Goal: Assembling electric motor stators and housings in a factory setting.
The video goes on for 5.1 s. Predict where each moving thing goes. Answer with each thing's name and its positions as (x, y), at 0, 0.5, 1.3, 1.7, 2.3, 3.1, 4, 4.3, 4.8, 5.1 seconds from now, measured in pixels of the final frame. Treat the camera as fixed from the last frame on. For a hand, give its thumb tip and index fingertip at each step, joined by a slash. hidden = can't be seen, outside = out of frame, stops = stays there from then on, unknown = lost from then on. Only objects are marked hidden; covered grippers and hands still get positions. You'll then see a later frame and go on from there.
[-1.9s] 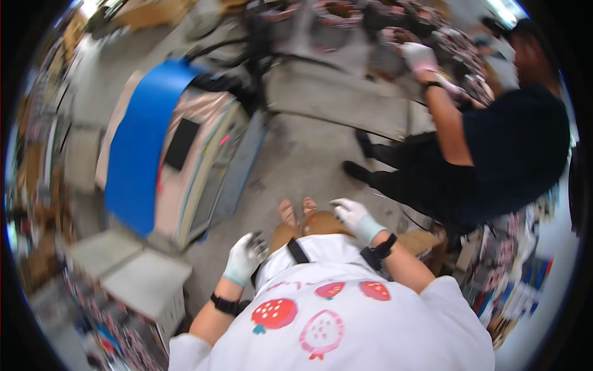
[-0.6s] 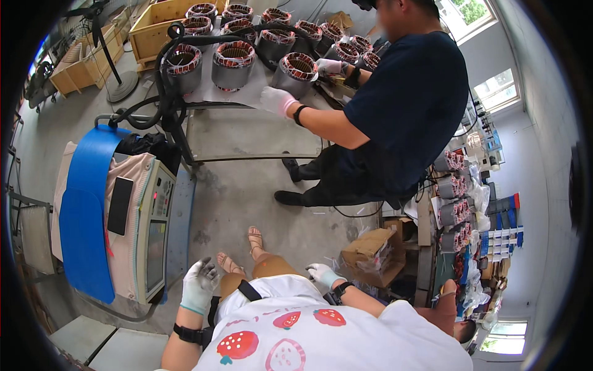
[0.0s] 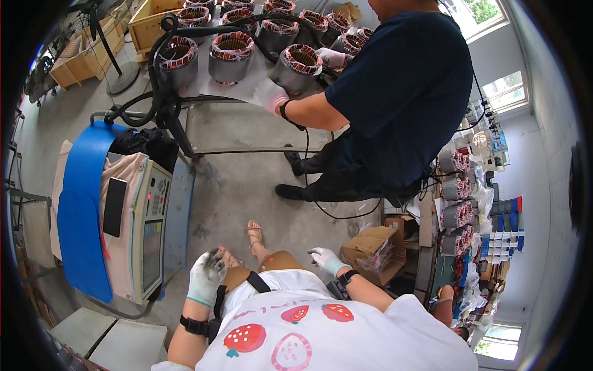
left hand: (206, 253)/(215, 250) (206, 252)/(214, 249) (206, 250)/(214, 248) (204, 252)/(212, 250) (205, 251)/(214, 249) (206, 251)/(214, 249) (206, 251)/(215, 248) (205, 251)/(213, 248) (201, 257)/(203, 255) (204, 263)/(201, 258)

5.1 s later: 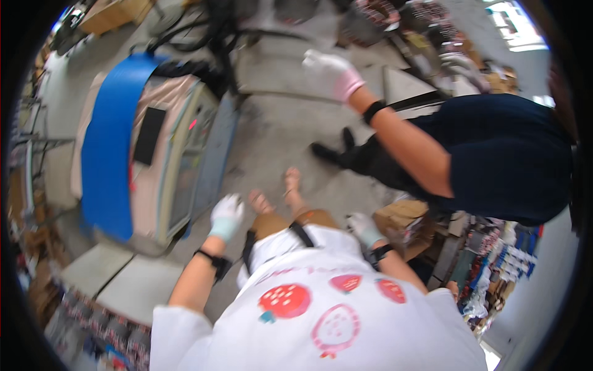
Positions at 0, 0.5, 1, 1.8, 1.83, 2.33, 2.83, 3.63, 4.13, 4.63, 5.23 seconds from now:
left hand: (240, 204)/(238, 199) (222, 190)/(220, 183) (224, 178)/(223, 173) (249, 203)/(244, 200) (248, 205)/(244, 201) (233, 212)/(228, 203) (247, 218)/(244, 210) (254, 216)/(251, 209) (253, 212)/(252, 206) (254, 215)/(250, 209) (216, 174)/(213, 157)
right hand: (348, 219)/(344, 218) (187, 100)/(185, 104) (117, 117)/(112, 116) (85, 103)/(84, 108) (85, 101)/(83, 106) (325, 197)/(321, 194) (342, 209)/(337, 206) (345, 214)/(341, 211) (344, 213)/(340, 210) (348, 216)/(344, 214) (351, 223)/(346, 220)

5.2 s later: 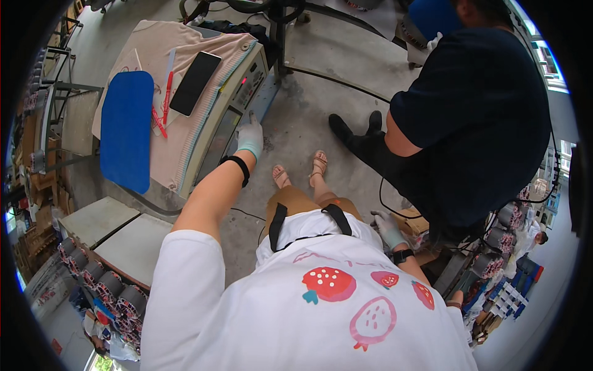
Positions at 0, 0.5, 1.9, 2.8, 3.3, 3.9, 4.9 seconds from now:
left hand: (251, 139)/(250, 122) (247, 130)/(245, 116) (267, 208)/(264, 210) stops
right hand: (376, 216)/(372, 212) (378, 219)/(373, 216) (374, 199)/(370, 197) (375, 203)/(371, 202) stops

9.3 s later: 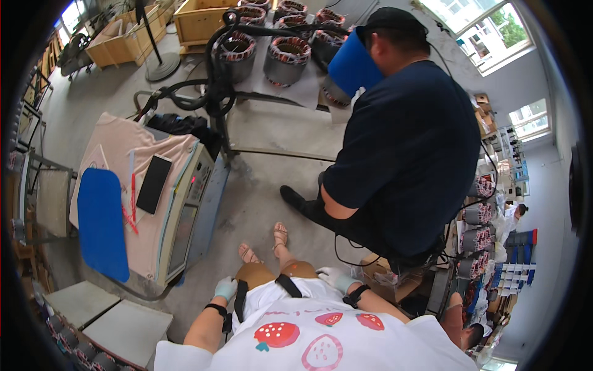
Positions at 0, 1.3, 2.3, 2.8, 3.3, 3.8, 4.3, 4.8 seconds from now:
left hand: (234, 280)/(233, 280) (220, 306)/(221, 307) (221, 329)/(218, 329) (209, 326)/(208, 325) (203, 315)/(201, 314) (202, 305)/(201, 304) (202, 298)/(203, 298) (212, 306)/(214, 307)
right hand: (319, 275)/(317, 272) (274, 247)/(268, 247) (206, 191)/(199, 200) (204, 190)/(197, 196) (228, 217)/(225, 218) (306, 264)/(310, 265) (290, 253)/(291, 256) (263, 236)/(265, 240)

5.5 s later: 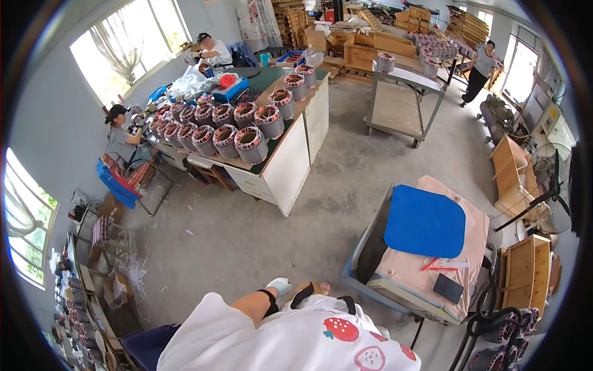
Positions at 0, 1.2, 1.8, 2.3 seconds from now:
left hand: (290, 286)/(288, 286) (313, 282)/(309, 282) (310, 289)/(306, 287) (315, 290)/(311, 288)
right hand: (367, 332)/(368, 328) (370, 355)/(367, 353) stops

